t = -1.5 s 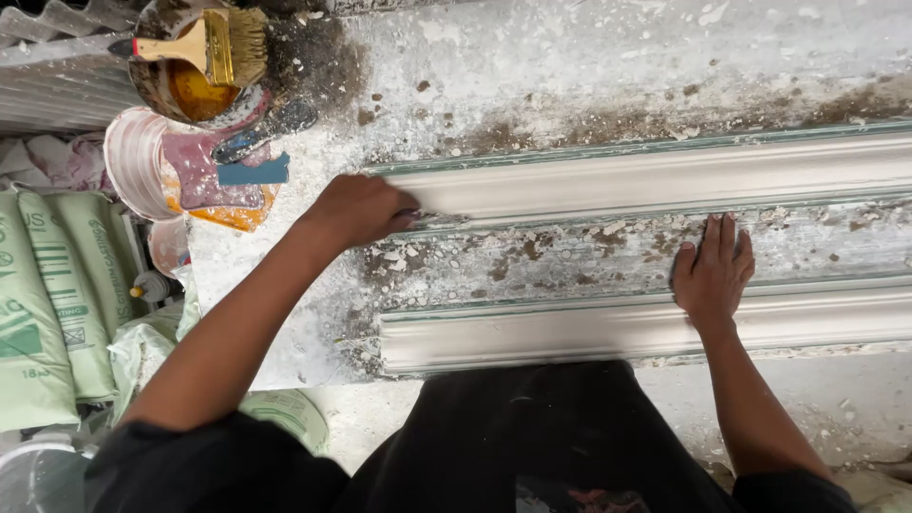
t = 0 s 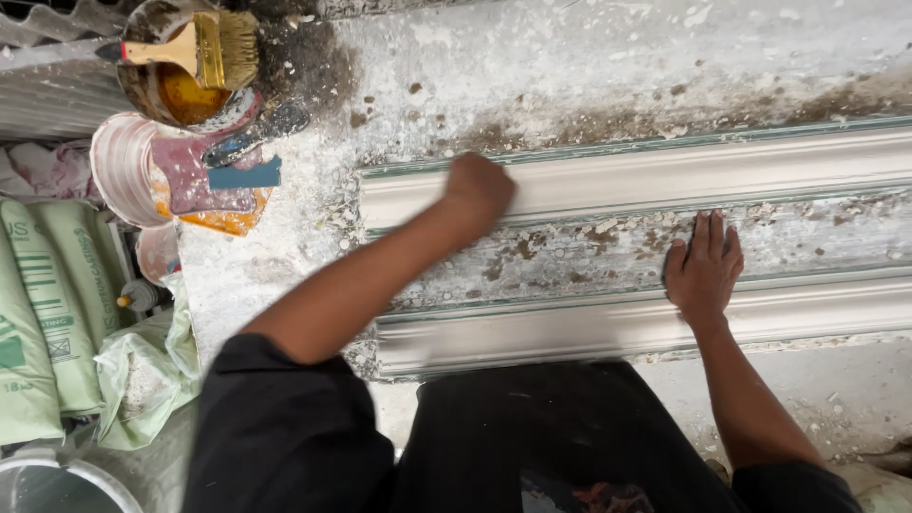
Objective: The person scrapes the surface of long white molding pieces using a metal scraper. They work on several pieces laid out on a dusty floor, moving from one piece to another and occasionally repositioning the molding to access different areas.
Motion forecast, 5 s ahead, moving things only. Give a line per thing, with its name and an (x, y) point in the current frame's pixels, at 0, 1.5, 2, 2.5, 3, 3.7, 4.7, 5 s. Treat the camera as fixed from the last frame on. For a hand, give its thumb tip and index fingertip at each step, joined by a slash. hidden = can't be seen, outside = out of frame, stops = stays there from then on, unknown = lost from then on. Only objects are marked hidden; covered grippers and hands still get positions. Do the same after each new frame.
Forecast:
metal scraper: hidden (437, 232) (457, 233) (478, 228) (467, 220) (483, 207) (476, 206) (539, 202)
left hand: (480, 203)/(477, 200) (389, 248)/(415, 229) (410, 252)/(435, 232) (444, 247)/(453, 230) (439, 229)/(445, 230) (460, 216)/(470, 204) (456, 214)/(471, 200) (517, 213)/(532, 197)

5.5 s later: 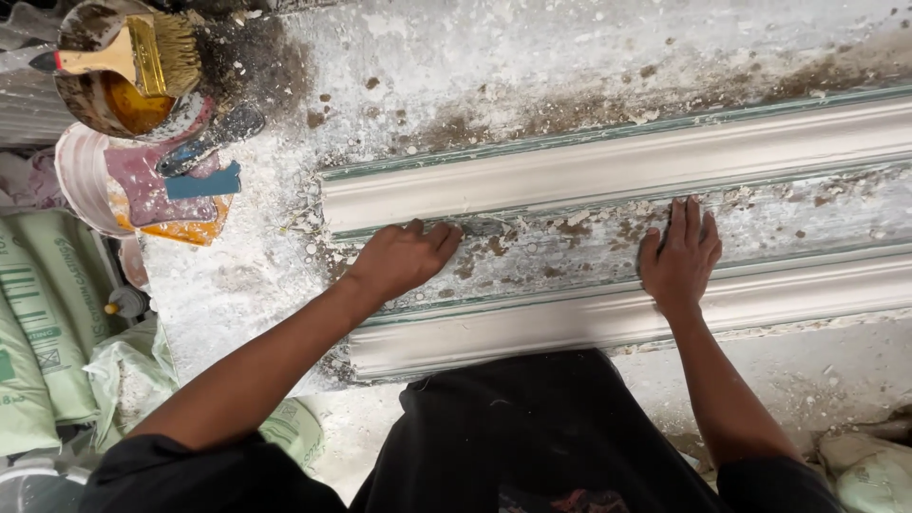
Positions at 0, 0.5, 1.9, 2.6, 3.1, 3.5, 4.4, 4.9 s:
metal scraper: (472, 228) (479, 221) (474, 199) (544, 207) (583, 196) (599, 204) (609, 180) (778, 161)
left hand: (425, 251)/(452, 226) (439, 245)/(462, 222) (460, 210)/(453, 194) (535, 219)/(529, 199) (530, 209)/(554, 195) (558, 221)/(586, 197) (596, 189)/(580, 176) (757, 173)/(737, 174)
right hand: (655, 230)/(678, 199) (653, 230)/(677, 200) (775, 220)/(789, 191) (853, 207)/(873, 177) (848, 210)/(872, 177) (851, 211)/(876, 179) (854, 211)/(882, 180) (854, 219)/(881, 188)

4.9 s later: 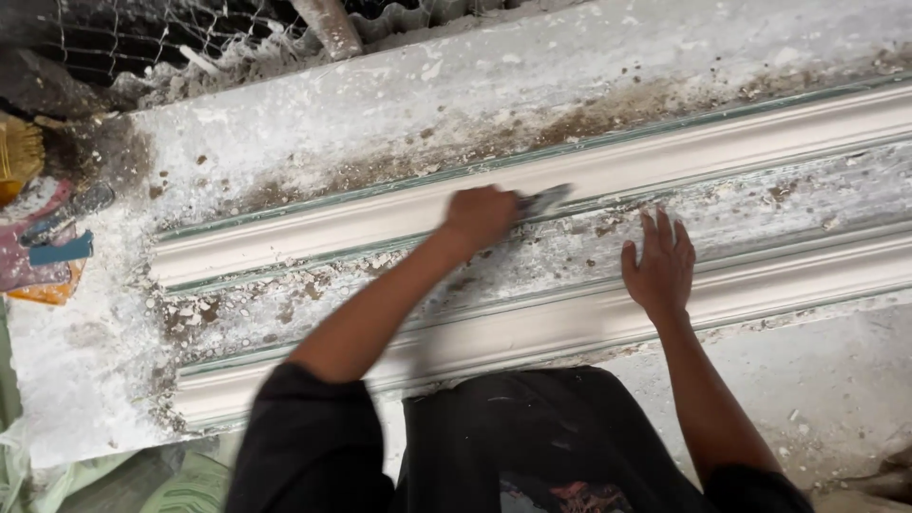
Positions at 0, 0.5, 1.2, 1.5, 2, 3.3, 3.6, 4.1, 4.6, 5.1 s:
metal scraper: (534, 202) (440, 224) (406, 255) (497, 230) (736, 184) (612, 206) (801, 168) (677, 210) (525, 253) (772, 199)
left hand: (517, 215)/(509, 217) (419, 234)/(417, 220) (372, 261)/(394, 244) (453, 241)/(483, 224) (708, 193)/(711, 187) (602, 212)/(586, 204) (771, 171)/(756, 174) (663, 222)/(654, 212) (502, 272)/(509, 251) (725, 219)/(744, 194)
right hand: (628, 246)/(646, 217) (629, 244)/(649, 217) (624, 246)/(640, 220) (622, 243)/(639, 217) (786, 228)/(799, 202) (825, 218)/(841, 189) (813, 228)/(834, 192) (896, 203)/(911, 172) (908, 203)/outside (909, 199)/outside

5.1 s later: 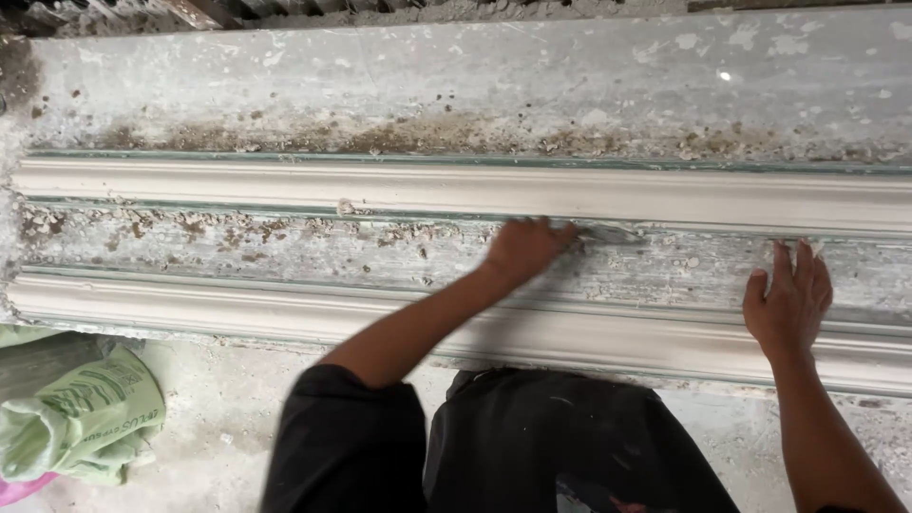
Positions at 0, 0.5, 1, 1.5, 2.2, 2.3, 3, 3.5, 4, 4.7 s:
metal scraper: (596, 234) (345, 215) (682, 232) (531, 202) (613, 222) (594, 222) (661, 240) (729, 239) outside (899, 229)
left hand: (546, 242)/(571, 222) (300, 219)/(321, 203) (655, 236)/(656, 233) (509, 208)/(500, 197) (604, 231)/(586, 226) (590, 232)/(572, 223) (632, 247)/(651, 228) (684, 244)/(710, 227) (902, 259)/outside (876, 240)/(842, 233)
right hand: (759, 274)/(777, 248) (756, 274)/(780, 254) (748, 274)/(774, 249) (746, 261)/(779, 237) outside outside outside outside outside outside

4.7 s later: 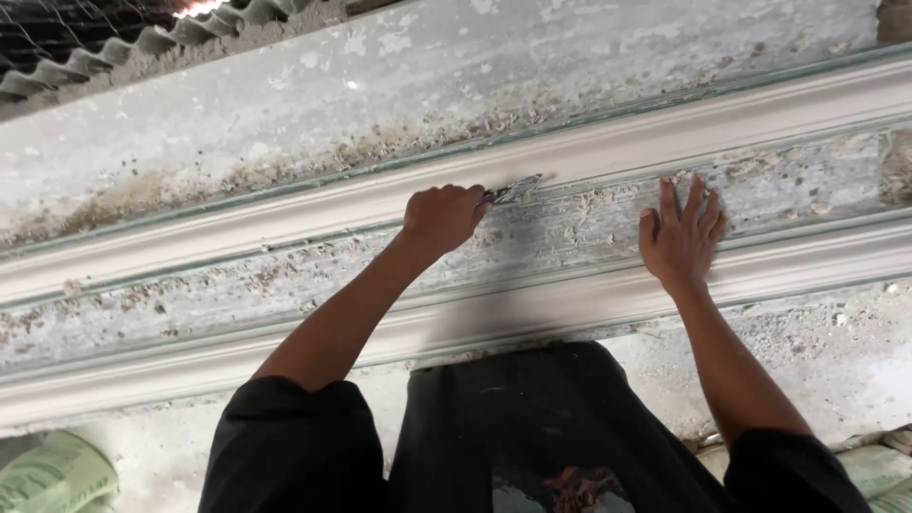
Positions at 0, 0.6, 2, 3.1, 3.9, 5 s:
metal scraper: (506, 192) (592, 188) (641, 171) (674, 158) (741, 153) (732, 156)
left hand: (485, 209)/(470, 207) (564, 205)/(558, 206) (622, 182)/(602, 177) (659, 175)/(638, 171) (706, 172)/(696, 159) (712, 174)/(691, 171)
right hand: (647, 213)/(666, 180) (642, 229)/(657, 197) (845, 171)/(877, 138) (840, 173)/(865, 142) (838, 179)/(868, 147) (844, 173)/(871, 141)

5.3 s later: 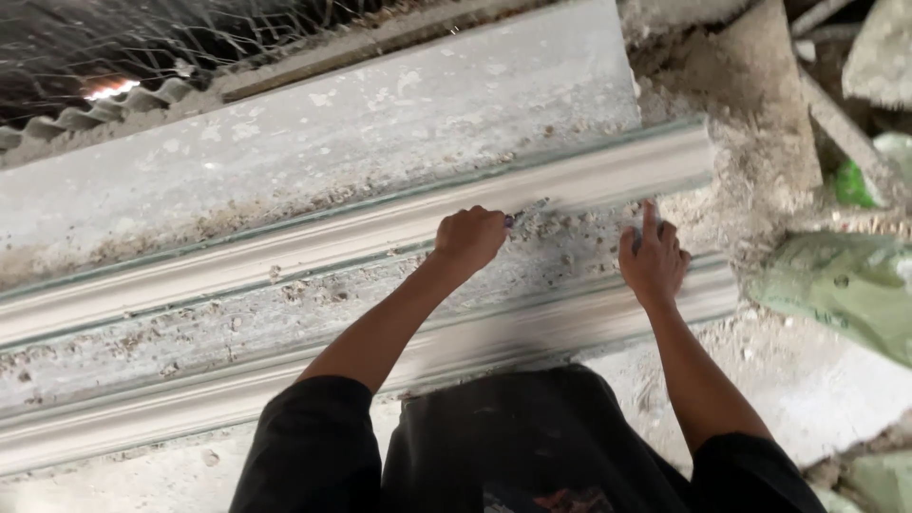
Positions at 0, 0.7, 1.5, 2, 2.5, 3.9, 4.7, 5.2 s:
metal scraper: (522, 214) (429, 142) (359, 73) (375, 80) (377, 66) (336, 51) (417, 263) (431, 256)
left hand: (506, 232)/(490, 233) (421, 167)/(423, 164) (366, 95)/(355, 82) (379, 110)/(378, 88) (366, 79)/(379, 61) (323, 74)/(314, 58) (363, 277)/(400, 258) (376, 276)/(408, 256)

